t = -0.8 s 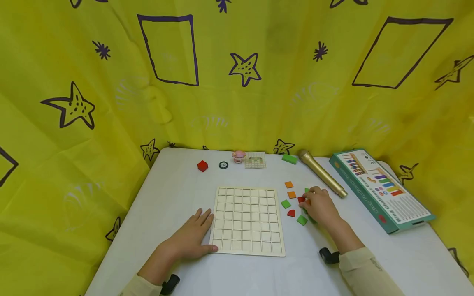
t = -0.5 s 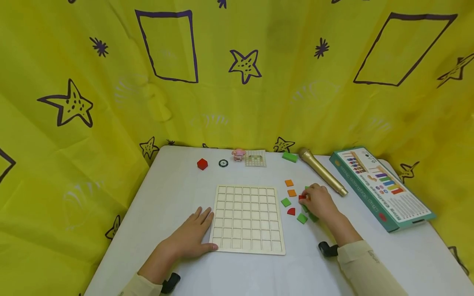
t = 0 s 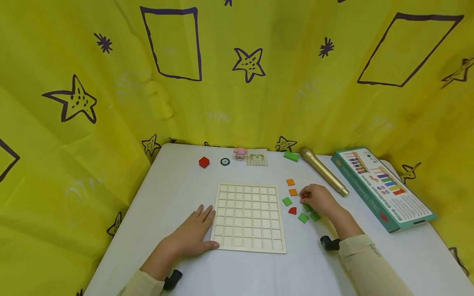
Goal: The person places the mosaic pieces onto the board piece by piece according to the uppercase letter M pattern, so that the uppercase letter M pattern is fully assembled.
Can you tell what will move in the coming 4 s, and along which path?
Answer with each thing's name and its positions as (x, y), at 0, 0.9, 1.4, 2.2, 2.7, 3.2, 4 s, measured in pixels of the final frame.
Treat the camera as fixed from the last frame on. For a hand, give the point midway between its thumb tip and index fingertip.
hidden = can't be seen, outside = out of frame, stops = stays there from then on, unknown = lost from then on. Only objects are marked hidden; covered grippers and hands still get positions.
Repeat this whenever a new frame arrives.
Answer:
red quarter-circle mosaic piece: (304, 196) (280, 192) (261, 189) (233, 199) (229, 203) stops
right hand: (304, 200) (284, 191) (265, 188) (239, 198) (234, 202) (233, 205) (239, 199)

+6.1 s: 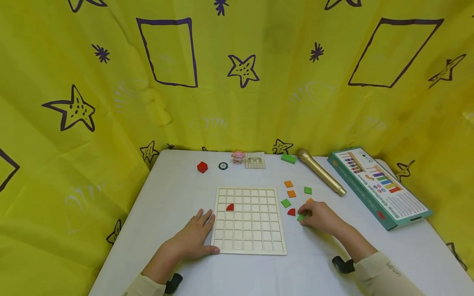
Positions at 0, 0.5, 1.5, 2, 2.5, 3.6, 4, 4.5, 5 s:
green square mosaic piece: (301, 218) (300, 218) (283, 205) (268, 200) (253, 201) (238, 206) stops
right hand: (303, 221) (302, 222) (285, 204) (272, 199) (255, 200) (241, 206) stops

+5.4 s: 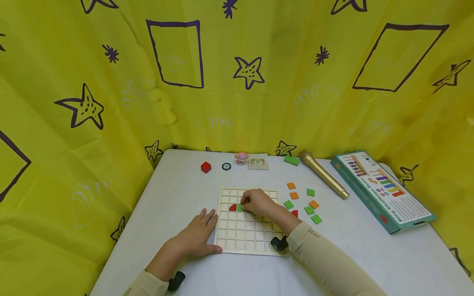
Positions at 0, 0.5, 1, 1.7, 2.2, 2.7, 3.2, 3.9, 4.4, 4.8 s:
right hand: (244, 208) (246, 208) (261, 201) (289, 195) (303, 196) (310, 198) (316, 203) (318, 207) (321, 207) (317, 202)

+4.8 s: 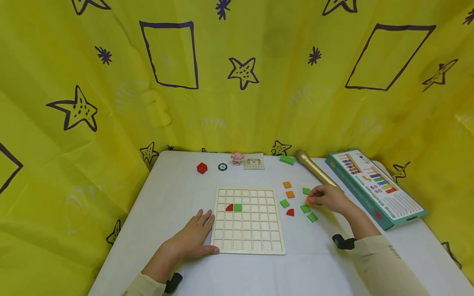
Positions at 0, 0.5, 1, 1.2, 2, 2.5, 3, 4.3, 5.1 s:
orange square mosaic piece: (309, 201) (294, 196) (277, 197) (270, 199) (251, 204) (246, 207) stops
right hand: (312, 200) (297, 194) (280, 195) (274, 196) (255, 202) (250, 205) (249, 207) (250, 206) (268, 200)

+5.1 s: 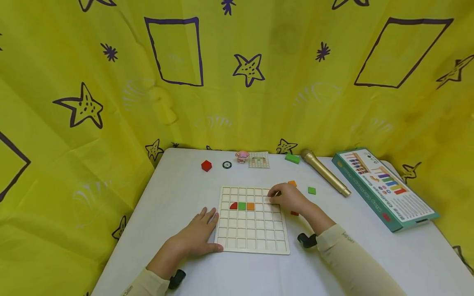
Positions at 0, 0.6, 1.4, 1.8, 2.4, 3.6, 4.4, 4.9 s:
green square mosaic piece: (290, 203) (290, 203) (289, 203) (289, 202) (290, 202) (278, 200) (261, 204) (259, 207)
right hand: (272, 199) (284, 198) (291, 202) (290, 203) (291, 205) (280, 198) (263, 202) (261, 204)

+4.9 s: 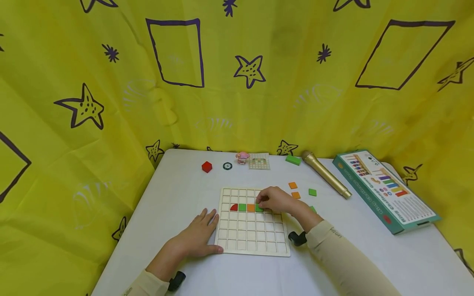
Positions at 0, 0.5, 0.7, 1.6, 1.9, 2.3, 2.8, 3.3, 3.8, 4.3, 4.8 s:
red quarter-circle mosaic piece: (296, 214) (296, 214) (296, 214) (296, 214) (296, 214) (296, 214) (296, 214) (296, 214) (296, 214) (295, 212) (288, 205)
right hand: (261, 206) (262, 207) (262, 207) (263, 207) (270, 205) (280, 203) (290, 205) (298, 214) (298, 216) (298, 214) (291, 206)

